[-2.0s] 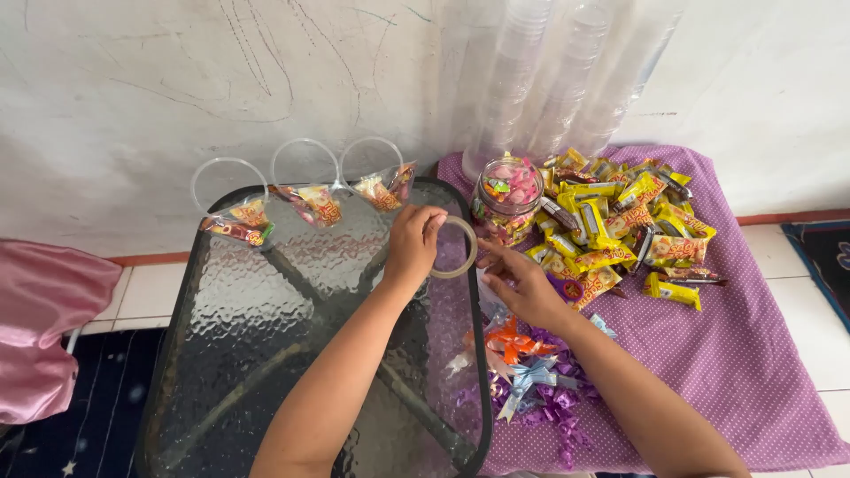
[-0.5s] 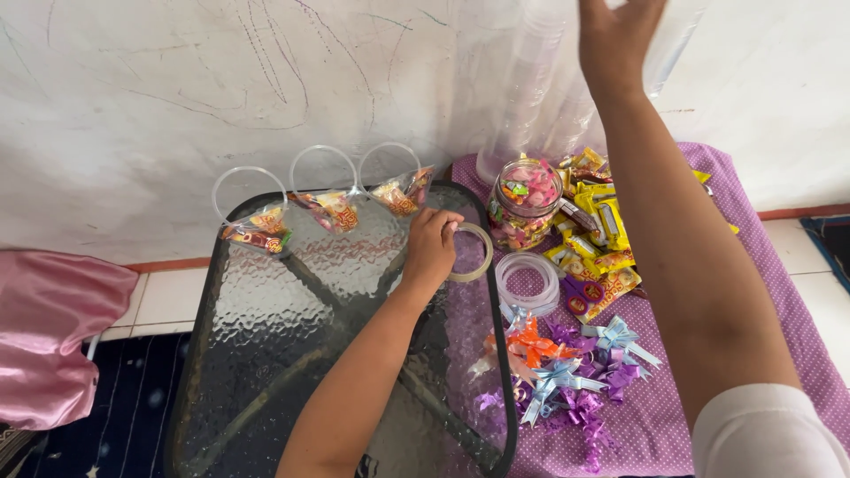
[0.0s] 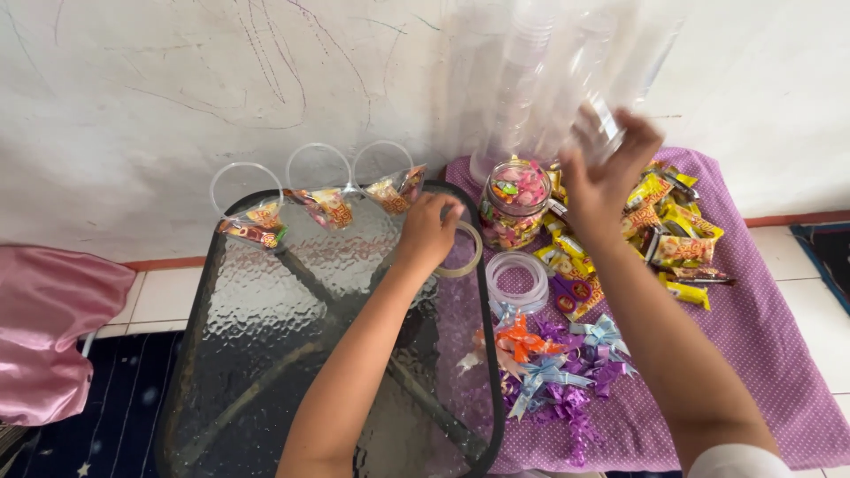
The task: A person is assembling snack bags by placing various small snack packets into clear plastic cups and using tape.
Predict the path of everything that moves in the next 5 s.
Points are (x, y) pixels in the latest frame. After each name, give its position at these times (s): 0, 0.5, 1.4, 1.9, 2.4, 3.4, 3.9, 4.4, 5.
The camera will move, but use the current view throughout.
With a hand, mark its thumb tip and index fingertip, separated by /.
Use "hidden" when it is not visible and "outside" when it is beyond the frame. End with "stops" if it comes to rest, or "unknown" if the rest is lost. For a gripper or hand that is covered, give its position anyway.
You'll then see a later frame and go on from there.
clear plastic cup: (595, 130) (499, 212) (502, 232) (507, 212) (495, 212) (503, 220) (501, 224) (504, 231) (513, 244)
brown snack bar: hidden hidden hidden hidden hidden hidden hidden (599, 190) (545, 219)
left hand: (459, 208)/(457, 207) (522, 233)/(468, 177) (533, 257)/(488, 203) (520, 247)/(482, 198) (506, 237)/(465, 194) (518, 248)/(476, 197) (521, 257)/(474, 201) (521, 262)/(489, 203) (531, 284)/(513, 221)
right hand: (567, 141)/(627, 113) (503, 251)/(552, 212) (527, 231)/(520, 232) (553, 205)/(551, 198) (540, 260)/(540, 259) (563, 230)/(561, 227) (578, 230)/(589, 216) (623, 183)/(628, 181) (577, 196)/(578, 197)

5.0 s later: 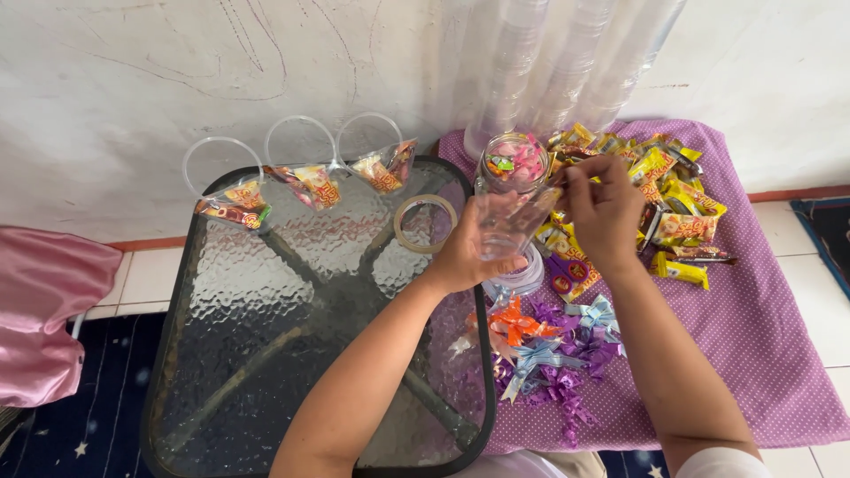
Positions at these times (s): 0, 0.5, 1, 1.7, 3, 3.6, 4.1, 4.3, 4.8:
brown snack bar: (542, 197) (520, 202) (568, 165) (600, 155) (553, 186) (516, 227) (503, 231) (502, 232) (498, 242)
left hand: (526, 265)/(508, 199) (520, 261)/(502, 197) (527, 262)/(503, 196) (531, 265)/(515, 203) (529, 267)/(515, 217) (532, 273)/(521, 213) (528, 265)/(519, 219) (514, 238)/(517, 206) (508, 238)/(499, 196)
right hand: (576, 172)/(577, 173) (536, 194)/(535, 164) (580, 165)/(598, 136) (610, 158)/(641, 140) (577, 186)/(593, 168) (541, 207)/(546, 195) (535, 214)/(522, 202) (518, 222)/(513, 201) (505, 220)/(498, 207)

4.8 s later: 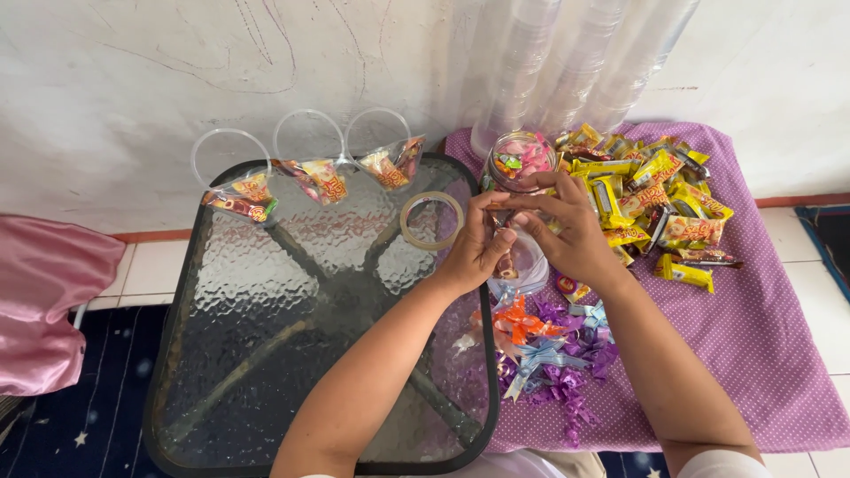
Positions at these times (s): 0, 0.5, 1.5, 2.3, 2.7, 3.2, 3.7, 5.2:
yellow snack packet: hidden hidden hidden (654, 161) (639, 157) (586, 184) (564, 196) (527, 246)
left hand: (515, 236)/(506, 193) (510, 229)/(500, 201) (504, 222)/(492, 192) (502, 222)/(488, 195) (500, 222)/(488, 191) (515, 230)/(506, 199) (519, 234)/(512, 203) (529, 266)/(506, 202)
right hand: (513, 216)/(505, 204) (526, 212)/(504, 188) (606, 225)/(606, 183) (634, 155)/(651, 148) (623, 157)/(654, 135) (600, 173)/(605, 149) (583, 193)/(591, 167) (523, 238)/(527, 222)

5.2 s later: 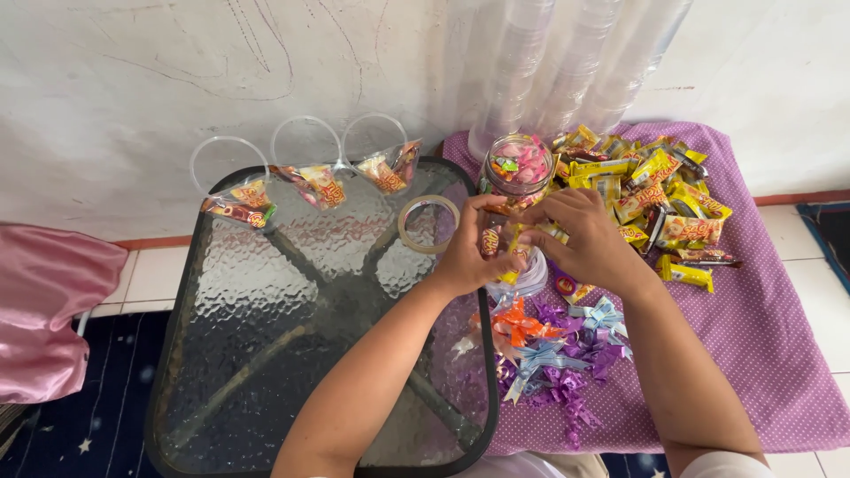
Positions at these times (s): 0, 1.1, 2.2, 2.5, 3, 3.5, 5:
small green candy: hidden hidden hidden hidden (527, 153) (523, 199) (509, 274)
left hand: (526, 268)/(502, 204) (529, 266)/(505, 193) (522, 250)/(516, 224) (522, 251)/(516, 222) (524, 251)/(519, 219) (523, 255)/(519, 224) (520, 266)/(513, 233)
right hand: (519, 240)/(523, 224) (508, 239)/(501, 226) (528, 170)/(524, 152) (516, 176)/(504, 157) (522, 155)/(518, 143) (537, 192)/(527, 185) (508, 249)/(508, 238)

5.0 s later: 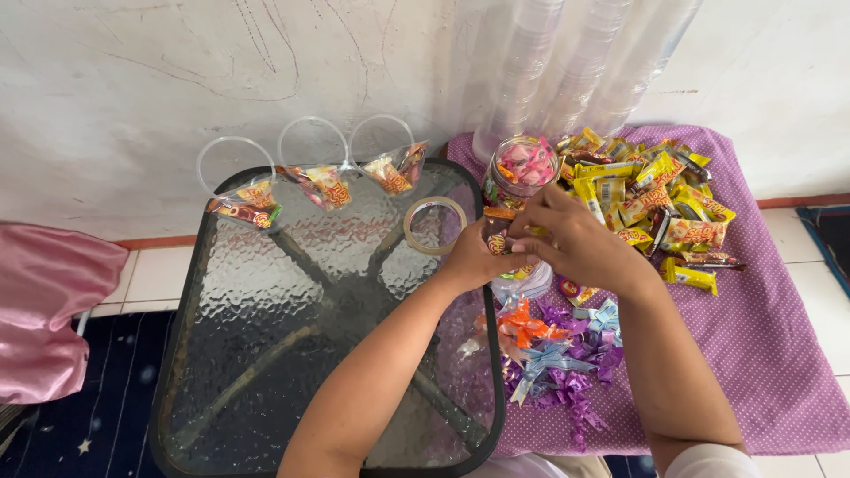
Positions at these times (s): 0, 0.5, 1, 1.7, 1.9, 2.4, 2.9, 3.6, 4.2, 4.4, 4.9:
clear plastic cup: (513, 243) (511, 245) (506, 248) (506, 250) (507, 249) (494, 233) (495, 235) (497, 236) (500, 234) (507, 219) (507, 190)
brown snack bar: (497, 235) (495, 234) (492, 238) (493, 239) (494, 239) (474, 221) (475, 221) (477, 222) (483, 227) (487, 211) (488, 181)
yellow snack packet: (531, 242) (524, 259) hidden hidden hidden (515, 222) (517, 224) (520, 225) (524, 222) (528, 212) (523, 187)
small green candy: (515, 274) (503, 280) (500, 287) (500, 282) (501, 284) (496, 258) (496, 260) (497, 261) (501, 263) (509, 247) (499, 215)
left hand: (526, 265)/(520, 233) (526, 259)/(519, 227) (527, 264)/(520, 237) (520, 250)/(517, 236) (521, 251)/(520, 237) (503, 223)/(507, 202) (504, 225)/(510, 202) (506, 229)/(511, 202) (521, 246)/(504, 183) (484, 212)/(474, 159) (454, 246)/(442, 229)
right hand: (516, 249)/(515, 238) (510, 242)/(499, 212) (493, 245)/(492, 220) (499, 229)/(494, 225) (502, 230)/(503, 226) (551, 212)/(555, 218) (533, 249)/(545, 245) (552, 227)/(553, 231) (538, 224)/(530, 206) (544, 217)/(539, 197) (538, 192)/(546, 172)

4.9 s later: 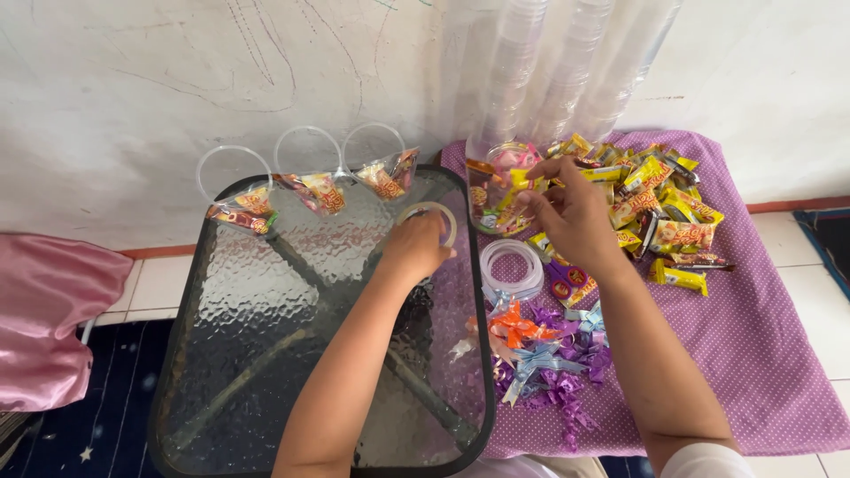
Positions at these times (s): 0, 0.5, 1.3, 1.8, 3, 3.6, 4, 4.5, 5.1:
roll of clear tape: (426, 230) (418, 239) (418, 268) (429, 254) (428, 251) (425, 253) (422, 255) (421, 239) (433, 242)
clear plastic cup: (497, 197) (470, 196) (457, 194) (446, 199) (446, 200) (443, 201) (440, 202) (444, 182) (441, 185)
brown snack bar: (478, 187) (453, 192) (442, 186) (422, 189) (423, 192) (421, 193) (421, 195) (429, 174) (421, 173)
yellow snack packet: (513, 193) (485, 195) (479, 189) (464, 184) (468, 188) (464, 189) (464, 191) (469, 170) (461, 178)
small green candy: (490, 220) (465, 219) (458, 220) (459, 228) (458, 231) (453, 233) (450, 233) (455, 202) hidden
left hand: (449, 252)/(437, 236) (414, 234)/(416, 242) (458, 230)/(445, 197) (452, 223)/(453, 207) (454, 222)/(456, 205) (452, 223)/(452, 204) (456, 222)/(437, 227) (435, 186)/(417, 175) (429, 182)/(430, 219)
right hand: (526, 198)/(534, 179) (491, 197)/(495, 176) (490, 186)/(494, 165) (486, 227)/(487, 214) (519, 239)/(520, 234) (506, 168)/(515, 171) (489, 165)/(483, 131) (467, 181)/(475, 157) (459, 195)/(458, 158)

